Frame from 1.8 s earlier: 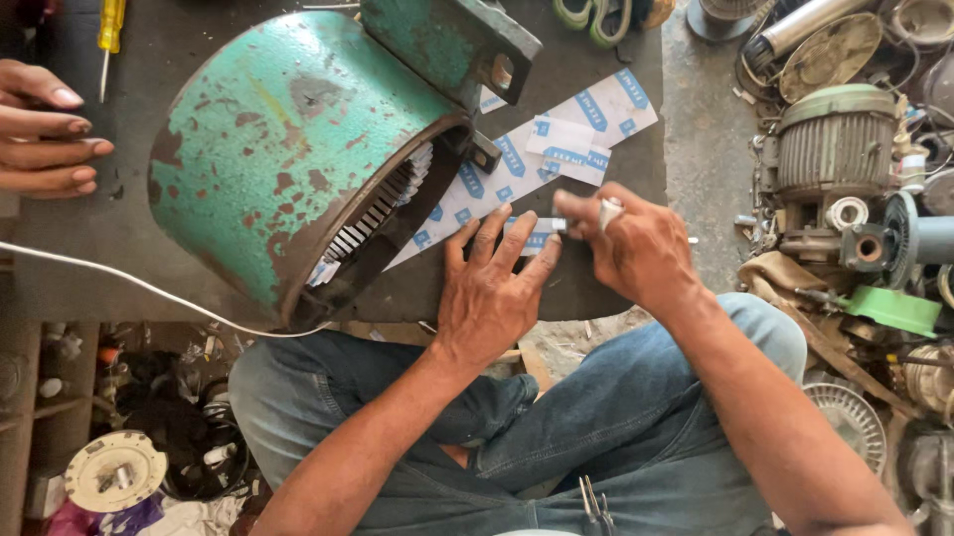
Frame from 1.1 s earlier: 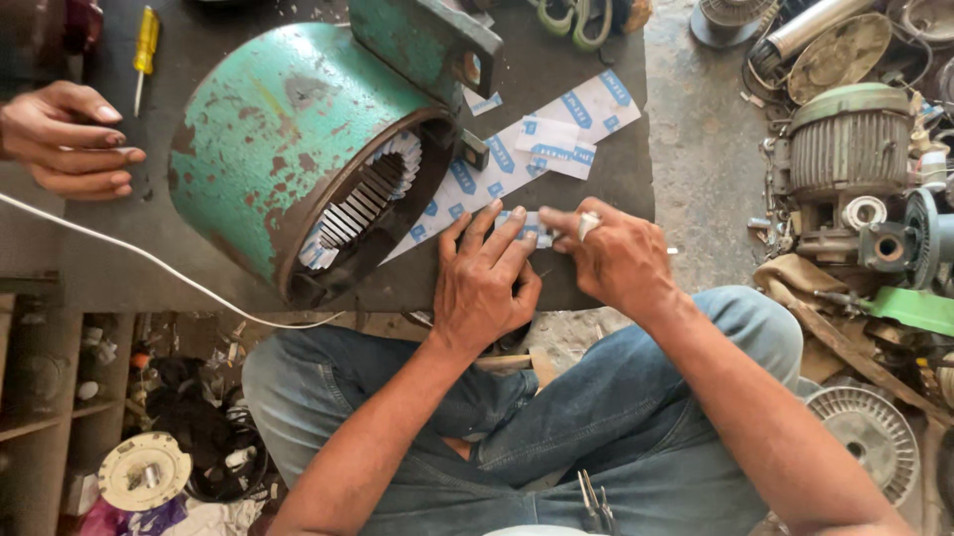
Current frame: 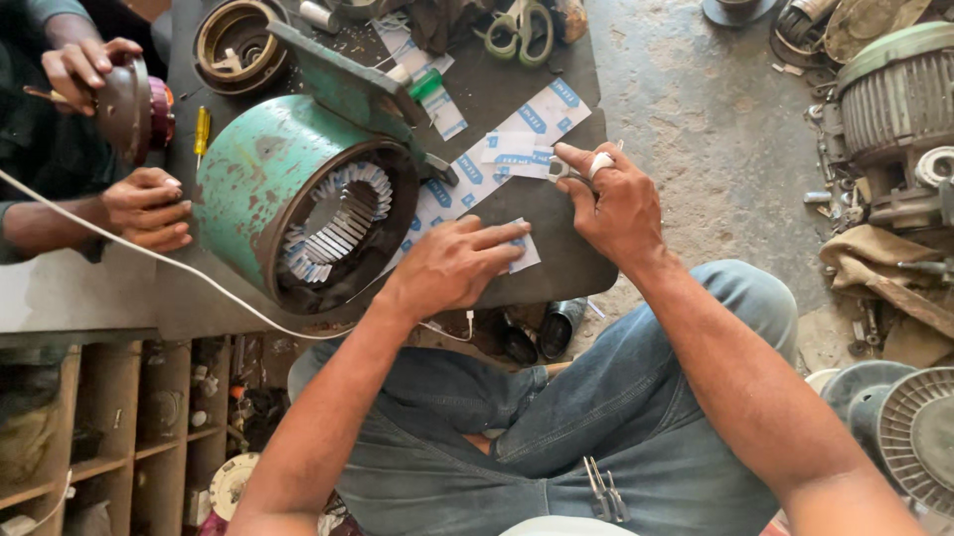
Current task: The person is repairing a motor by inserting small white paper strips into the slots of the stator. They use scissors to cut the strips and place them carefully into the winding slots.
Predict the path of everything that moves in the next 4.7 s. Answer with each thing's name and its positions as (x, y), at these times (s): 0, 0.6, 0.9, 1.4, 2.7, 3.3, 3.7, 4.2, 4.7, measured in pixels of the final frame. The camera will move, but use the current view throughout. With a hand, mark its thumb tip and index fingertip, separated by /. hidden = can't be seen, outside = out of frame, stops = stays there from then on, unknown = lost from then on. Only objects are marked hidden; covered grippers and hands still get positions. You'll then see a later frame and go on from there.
silver open-ended wrench: (574, 174) (571, 180) (556, 211) (532, 218) (535, 210) (554, 154) stops
small white and blue paper piece: (520, 249) (519, 261) (489, 232) (480, 233) (493, 241) (488, 322) (483, 312) (452, 318) (400, 235)
left hand: (500, 272)/(517, 255) (515, 279)/(519, 263) (501, 256)/(500, 236) (505, 262)/(496, 236) (499, 270)/(496, 249) (481, 297)/(442, 248) (467, 310)/(472, 302) (432, 311)/(430, 305) (222, 278)/(205, 253)
right hand: (564, 180)/(559, 146) (559, 185)/(552, 150) (539, 214)/(523, 185) (512, 219)/(495, 198) (523, 222)/(505, 198) (482, 324)/(451, 288) (486, 337)/(457, 299) (460, 339)/(432, 298) (398, 248)/(406, 220)

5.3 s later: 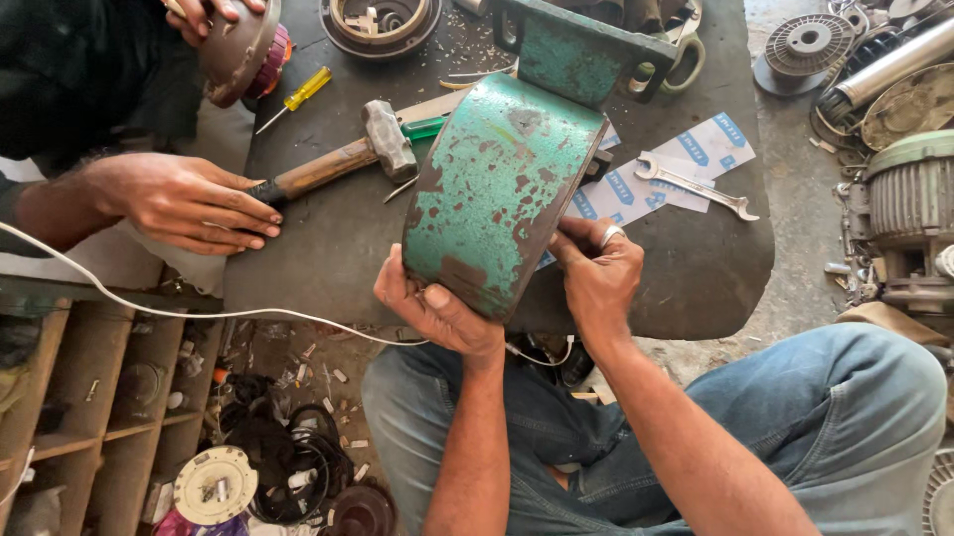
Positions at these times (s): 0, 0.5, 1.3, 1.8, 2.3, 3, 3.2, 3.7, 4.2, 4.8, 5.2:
green motor stator housing: (501, 194) (498, 194) (504, 184) (506, 181) (516, 177) (536, 183) (536, 187) (629, 210) (693, 189) (687, 193) (685, 190)
left hand: (429, 292)/(398, 246) (428, 292)/(397, 246) (431, 290)/(398, 244) (428, 290)/(398, 246) (435, 294)/(404, 251) (444, 277)/(416, 235) (448, 278)/(417, 239) (505, 332)/(513, 286) (515, 245)/(508, 232) stops
right hand: (552, 233)/(559, 221) (555, 234)/(551, 232) (553, 236)/(559, 227) (554, 231)/(559, 216) (559, 223)/(561, 215) (558, 220)/(564, 215) (557, 220)/(563, 214) (601, 250)/(605, 249) (625, 232)/(625, 227) (619, 237)/(621, 232) (617, 240)/(622, 233)

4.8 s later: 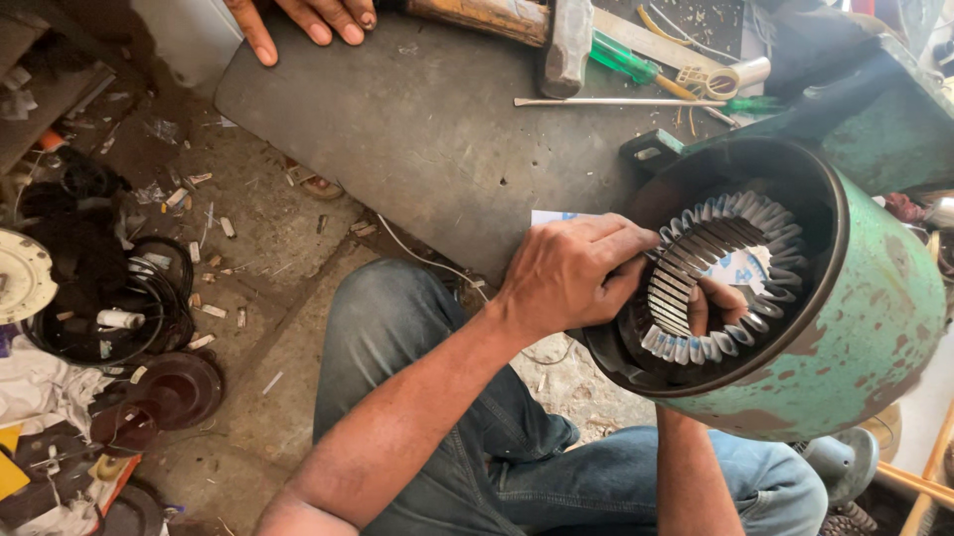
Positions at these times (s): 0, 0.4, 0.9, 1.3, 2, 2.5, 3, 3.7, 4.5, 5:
green motor stator housing: (783, 286) (783, 282) (700, 272) (562, 224) (522, 219) (514, 223) (507, 218) (516, 216) (508, 216) (504, 222)
left hand: (643, 261)/(644, 244) (639, 265)/(648, 250) (636, 265)/(644, 249) (557, 276)/(561, 247) (524, 271)/(524, 245) (510, 272)/(512, 248) (503, 269)/(506, 246) (511, 263)/(514, 240) (502, 264)/(507, 244) (501, 260)/(508, 241)
right hand: (693, 287)/(694, 282) (689, 288)/(695, 283) (652, 297)/(661, 281) (674, 301)/(695, 286) (679, 298)/(706, 277) (680, 297)/(703, 269) (683, 299)/(697, 265) (686, 309)/(704, 273) stops

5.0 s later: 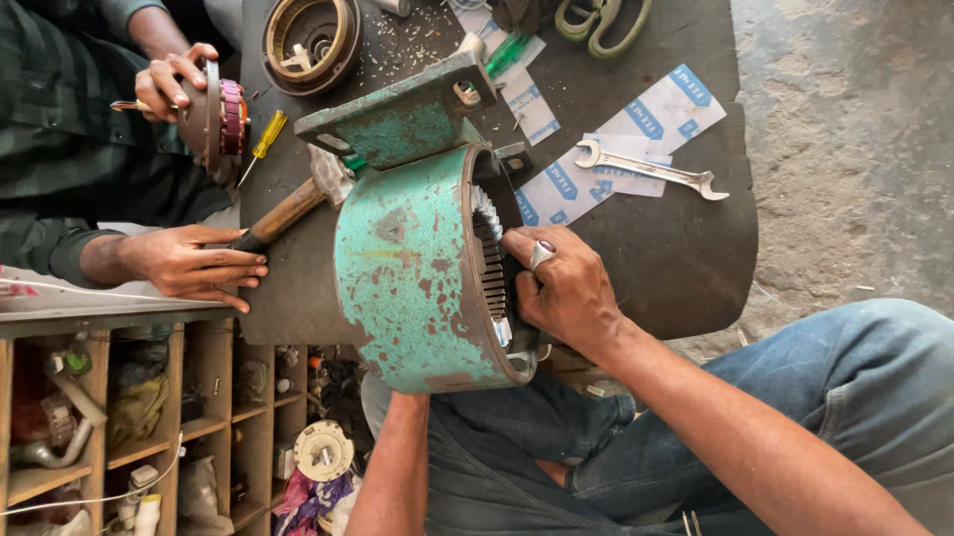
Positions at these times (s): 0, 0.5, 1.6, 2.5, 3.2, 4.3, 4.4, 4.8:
green motor stator housing: (429, 268) (421, 274) (625, 217) (433, 262) (434, 257) (443, 254) stops
left hand: (445, 296)/(448, 276) (436, 289)/(439, 261) (416, 315)/(408, 271) (444, 288)/(449, 272) (445, 287)/(451, 274) (448, 287)/(455, 279) (449, 286)/(456, 278) (454, 282)/(462, 276)
right hand: (532, 267)/(509, 233) (536, 260)/(521, 233) (583, 256)/(577, 236) (547, 261)/(525, 228) (544, 255)/(524, 228) (536, 223)/(523, 217) (533, 223)/(519, 218) (533, 223)/(515, 221)

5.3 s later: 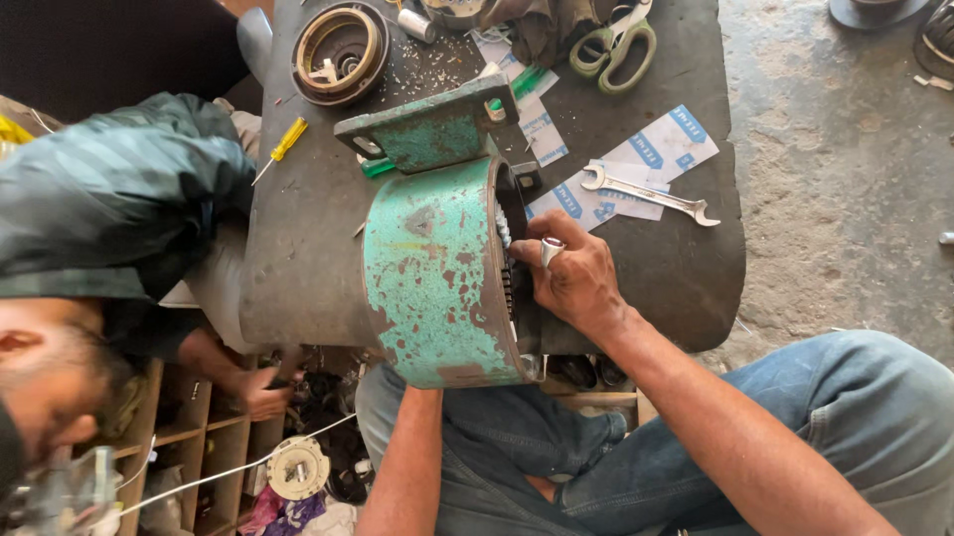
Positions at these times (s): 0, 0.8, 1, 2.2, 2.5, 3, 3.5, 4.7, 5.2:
green motor stator housing: (446, 271) (445, 262) (445, 260) (408, 344) stops
small white and blue paper piece: hidden hidden hidden (332, 281) (451, 514) (599, 516) (583, 464) (596, 429) (566, 422)
left hand: (450, 297)/(457, 294) (450, 287)/(457, 285) (451, 288)/(459, 287) (326, 296)/(316, 287) (428, 520)/outside outside (572, 503)/(558, 465) (586, 442)/(581, 416) (564, 411)/(549, 407)
right hand: (530, 251)/(512, 246) (518, 239)/(536, 232) (524, 237)/(537, 232) (538, 238)/(550, 238) (563, 255)/(572, 249) outside/(654, 482) (603, 476)/(608, 440) (626, 450)/(642, 433) (648, 323)/(634, 313)

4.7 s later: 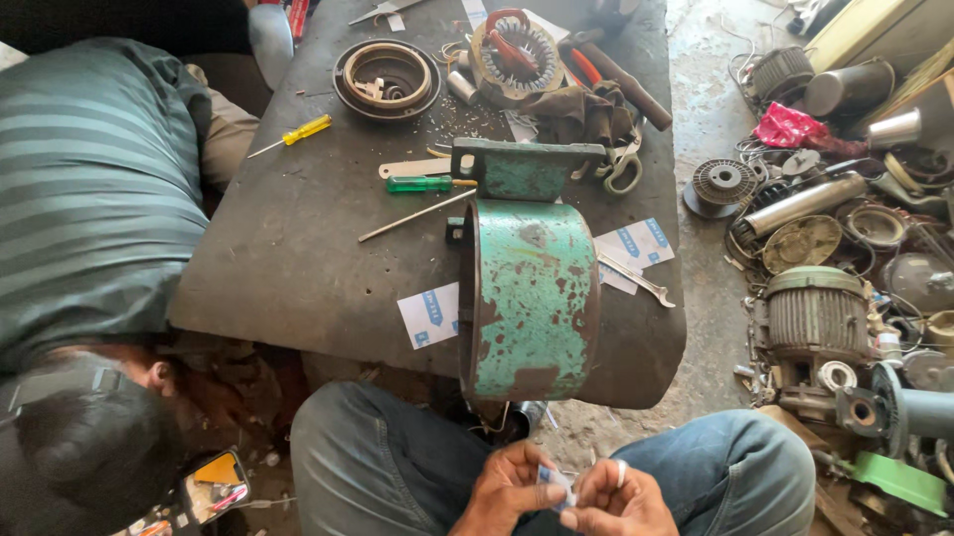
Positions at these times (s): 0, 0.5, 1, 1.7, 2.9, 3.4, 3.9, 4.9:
small white and blue paper piece: (556, 485) (537, 470) (509, 450) (504, 446) (518, 458) (530, 455) (536, 452) (537, 444)
green-handled scissors: (625, 159) (625, 159) (619, 146) (647, 186) (581, 519) (583, 518) (597, 525) (601, 523)
left hand: (555, 489)/(548, 467) (537, 457)/(520, 455) (532, 449)/(537, 445) (533, 444)/(538, 437) (533, 467)/(524, 449) (538, 467)/(530, 454) stops
right hand: (576, 513)/(591, 496) (624, 378)/(615, 367) (591, 180)/(602, 154) (639, 204)/(662, 210) outside outside outside outside

